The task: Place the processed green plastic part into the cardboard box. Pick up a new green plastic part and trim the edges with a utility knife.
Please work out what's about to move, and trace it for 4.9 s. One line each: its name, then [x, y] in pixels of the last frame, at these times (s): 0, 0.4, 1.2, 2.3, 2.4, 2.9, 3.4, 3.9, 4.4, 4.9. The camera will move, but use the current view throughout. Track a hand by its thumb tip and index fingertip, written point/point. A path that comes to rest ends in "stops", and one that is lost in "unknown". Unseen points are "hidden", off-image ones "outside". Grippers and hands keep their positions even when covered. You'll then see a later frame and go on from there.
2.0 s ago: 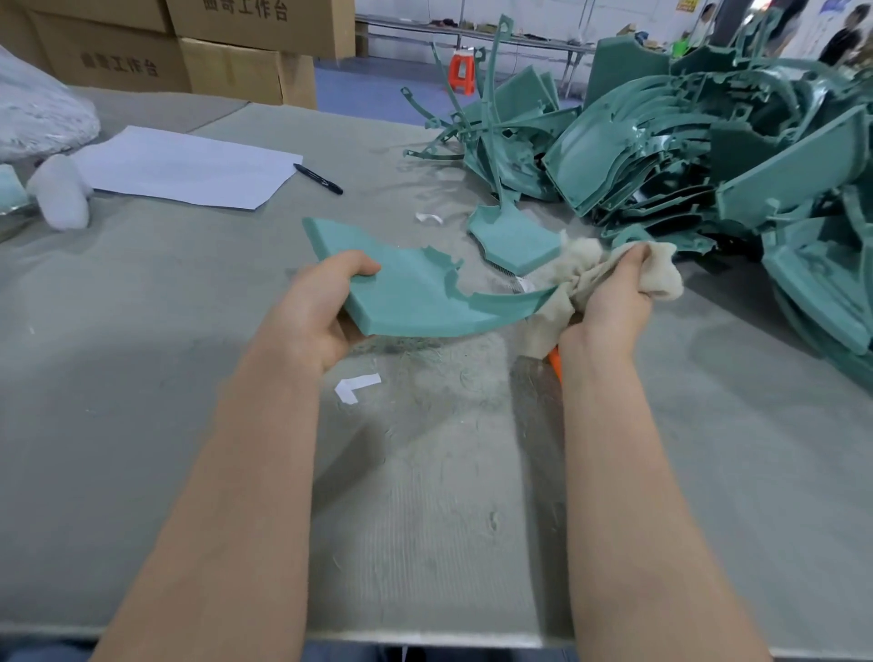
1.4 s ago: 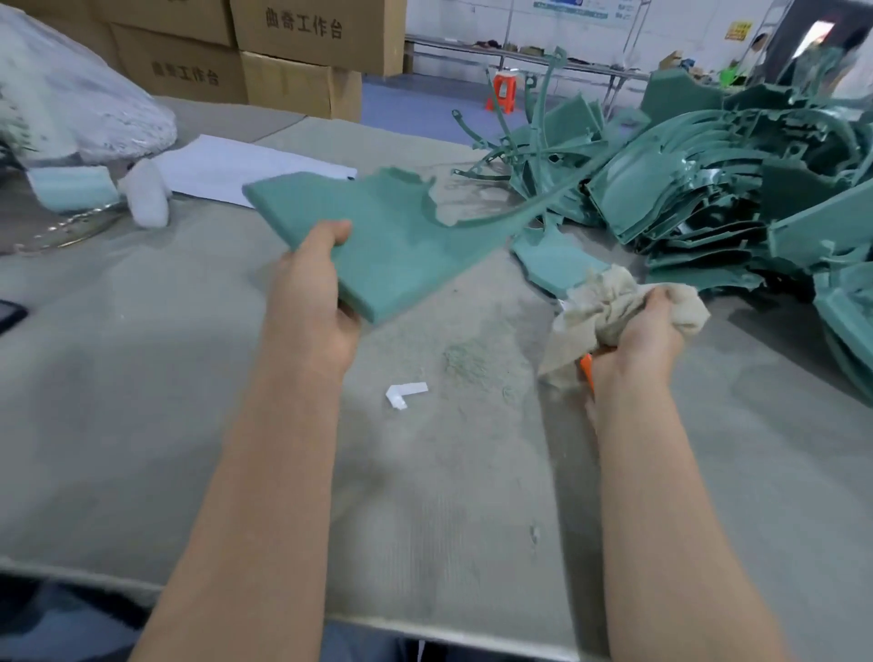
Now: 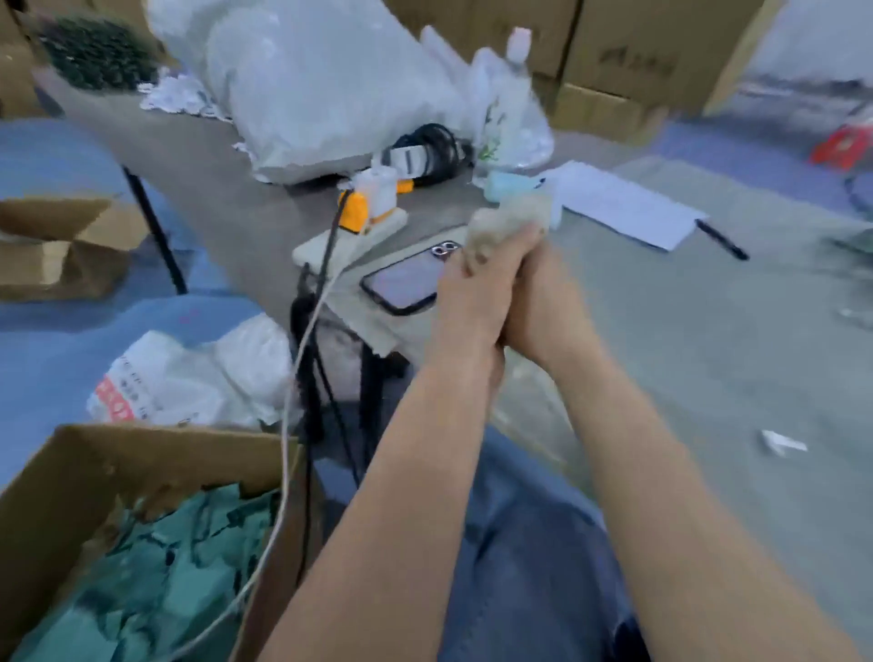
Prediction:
off-white cloth: [505, 225] [860, 268] [798, 345] stops
green plastic part: outside outside outside outside outside outside [852, 332] outside outside outside
left hand: [524, 233]/[518, 237] [865, 279]/[846, 269] outside outside outside outside [862, 357]/[871, 346] [824, 348]/[847, 348] [818, 356]/[855, 359] [841, 359]/[864, 358]
right hand: [477, 267]/[475, 251] outside outside outside outside outside outside outside outside outside

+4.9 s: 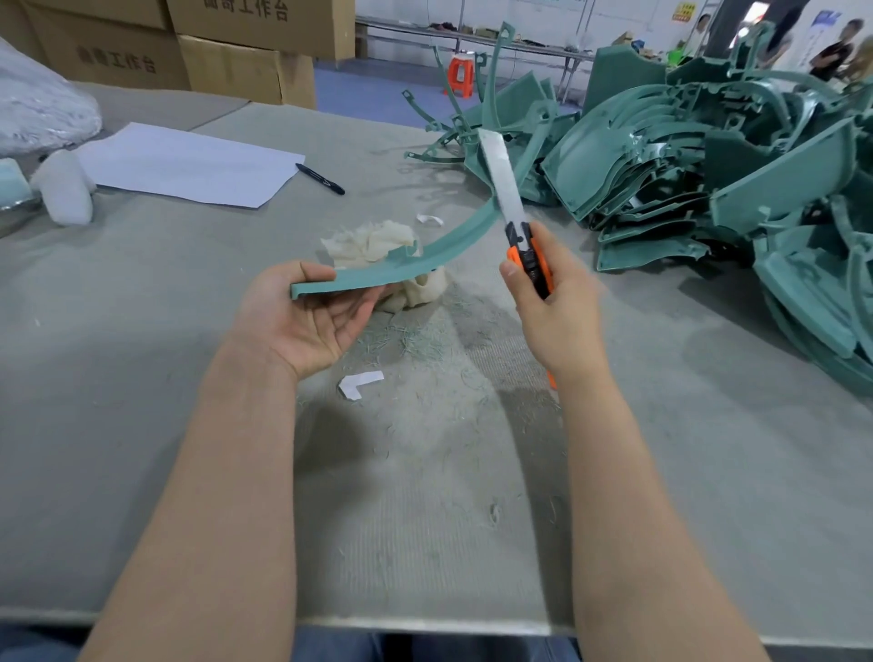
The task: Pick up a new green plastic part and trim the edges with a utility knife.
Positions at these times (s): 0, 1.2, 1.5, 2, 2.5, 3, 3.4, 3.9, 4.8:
green plastic part: [389, 269] [376, 245] [379, 235] [365, 225] [363, 229] [391, 236] [385, 218] [392, 229] [375, 219]
orange utility knife: [527, 259] [446, 276] [412, 290] [392, 301] [451, 267] [467, 271] [419, 287] [488, 267] [407, 298]
left hand: [343, 284]/[369, 272] [345, 263]/[369, 256] [343, 262]/[363, 252] [338, 254]/[366, 241] [340, 253]/[361, 243] [366, 259]/[398, 243] [353, 252]/[390, 236] [360, 260]/[386, 246] [349, 250]/[394, 228]
right hand: [509, 261]/[520, 225] [426, 284]/[426, 242] [393, 300]/[389, 253] [374, 309]/[371, 261] [417, 261]/[424, 272] [444, 255]/[454, 275] [383, 280]/[399, 285] [460, 249]/[470, 266] [371, 291]/[386, 286]

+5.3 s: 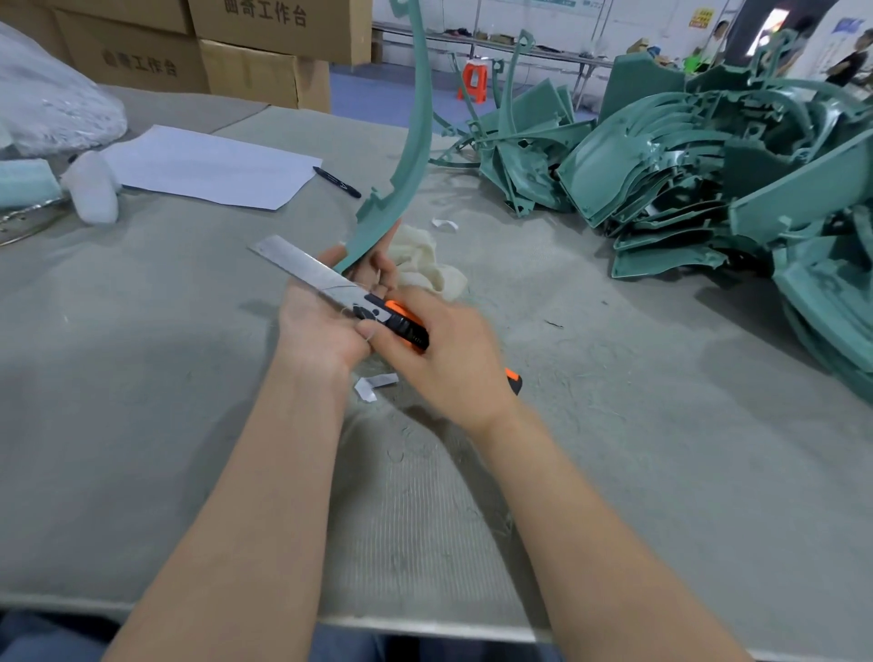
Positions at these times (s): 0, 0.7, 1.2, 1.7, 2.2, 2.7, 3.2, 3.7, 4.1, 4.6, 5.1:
green plastic part: [372, 221] [354, 204] [368, 205] [379, 227] [414, 232] [405, 227] [378, 220] [360, 225] [357, 218] [343, 216] [419, 214]
orange utility knife: [396, 321] [492, 286] [457, 324] [520, 271] [511, 274] [497, 279] [426, 306] [490, 291] [470, 292] [505, 296] [523, 288]
left hand: [357, 248]/[387, 225] [361, 226]/[399, 207] [371, 225]/[392, 208] [372, 243]/[399, 230] [394, 249]/[419, 243] [390, 248]/[415, 244] [370, 244]/[407, 237] [377, 239]/[402, 234] [391, 235]/[407, 236] [378, 229]/[374, 229] [454, 252]/[460, 236]
right hand: [360, 318]/[373, 307] [469, 283]/[477, 286] [437, 334]/[447, 331] [495, 251]/[503, 284] [487, 255]/[490, 283] [472, 263]/[472, 281] [397, 298]/[411, 312] [429, 256]/[440, 294] [421, 284]/[418, 301] [462, 282]/[464, 294] [480, 248]/[483, 282]

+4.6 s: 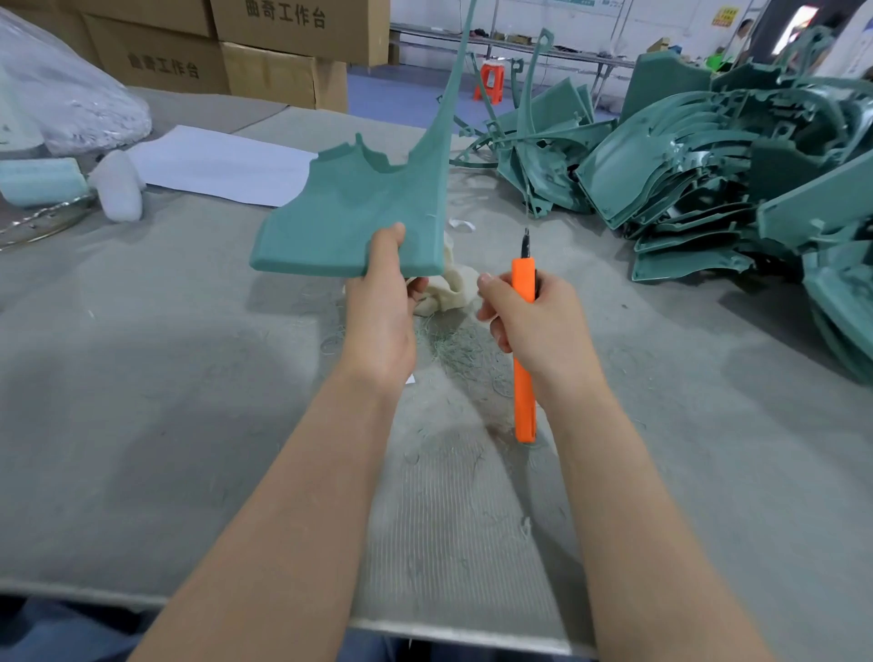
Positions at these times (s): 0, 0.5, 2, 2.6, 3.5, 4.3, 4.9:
green plastic part: [362, 216] [438, 214] [442, 245] [429, 238] [436, 250] [387, 235] [432, 241]
orange utility knife: [524, 298] [543, 290] [571, 271] [466, 299] [558, 272] [448, 315] [539, 275]
left hand: [396, 228]/[392, 229] [474, 252]/[479, 237] [417, 259]/[427, 253] [410, 269]/[430, 252] [424, 270]/[438, 259] [377, 244]/[395, 225] [426, 261]/[440, 245]
right hand: [480, 283]/[482, 295] [499, 249]/[502, 283] [546, 237]/[574, 298] [423, 281]/[458, 311] [529, 244]/[546, 292] [402, 308]/[437, 327] [507, 249]/[530, 295]

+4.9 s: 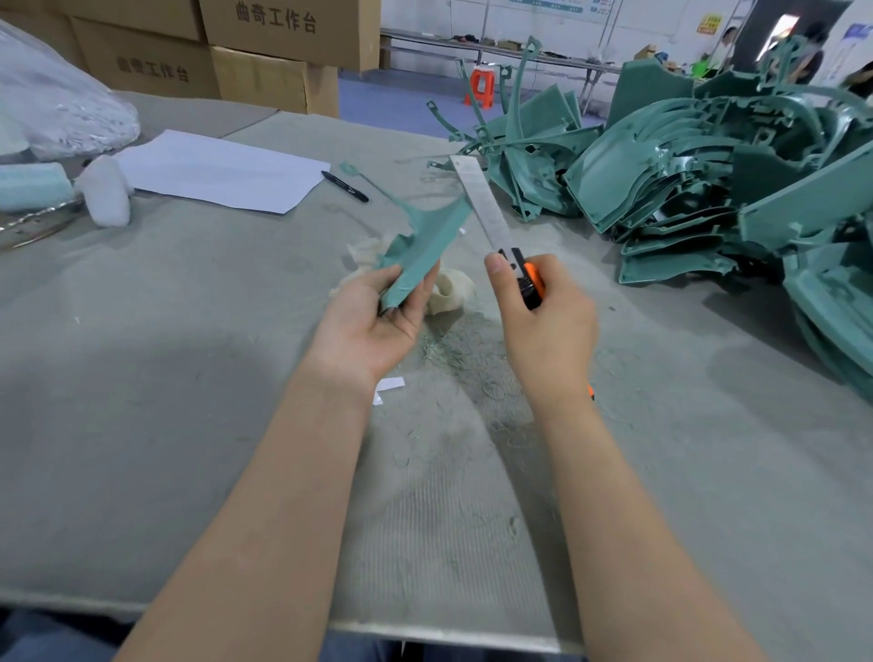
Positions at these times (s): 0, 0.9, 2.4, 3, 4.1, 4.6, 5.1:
green plastic part: [420, 246] [400, 247] [398, 209] [401, 212] [379, 203] [385, 209] [396, 208]
orange utility knife: [527, 278] [485, 292] [510, 294] [498, 295] [531, 296] [487, 301] [493, 298]
left hand: [415, 265]/[429, 250] [399, 264]/[410, 237] [375, 234]/[382, 213] [376, 234]/[387, 219] [359, 235]/[355, 209] [366, 236]/[358, 217] [376, 238]/[392, 229]
right hand: [494, 253]/[517, 299] [447, 273]/[469, 297] [461, 287]/[462, 297] [447, 300]/[450, 289] [494, 300]/[494, 297] [440, 291]/[432, 307] [444, 301]/[450, 312]

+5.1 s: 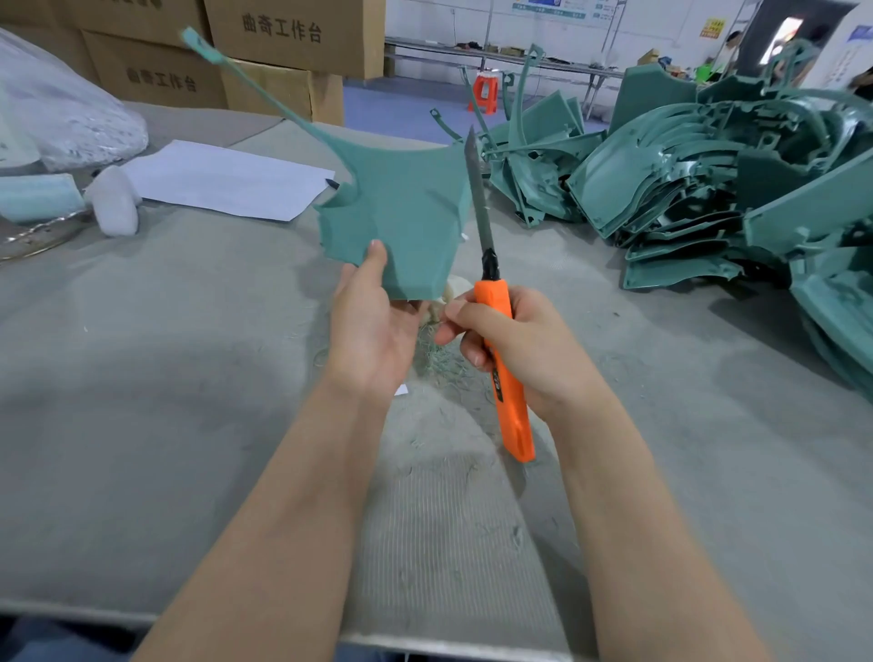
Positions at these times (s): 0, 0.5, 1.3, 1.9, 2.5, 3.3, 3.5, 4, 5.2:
green plastic part: [398, 216] [399, 219] [431, 242] [463, 245] [465, 268] [457, 272] [475, 269] [464, 270] [464, 270]
orange utility knife: [495, 306] [529, 304] [573, 262] [543, 286] [549, 287] [508, 304] [459, 325] [520, 294] [513, 300]
left hand: [379, 246]/[394, 237] [376, 248]/[385, 230] [407, 244]/[422, 244] [455, 256]/[442, 243] [451, 281]/[466, 276] [444, 282]/[455, 281] [443, 313]/[453, 294] [450, 282]/[467, 294] [449, 285]/[464, 291]
right hand: [447, 309]/[452, 320] [495, 315]/[481, 295] [523, 264]/[543, 278] [513, 269]/[528, 286] [518, 262]/[518, 284] [489, 286]/[489, 318] [436, 319]/[449, 354] [488, 280]/[508, 321] [473, 293]/[499, 326]

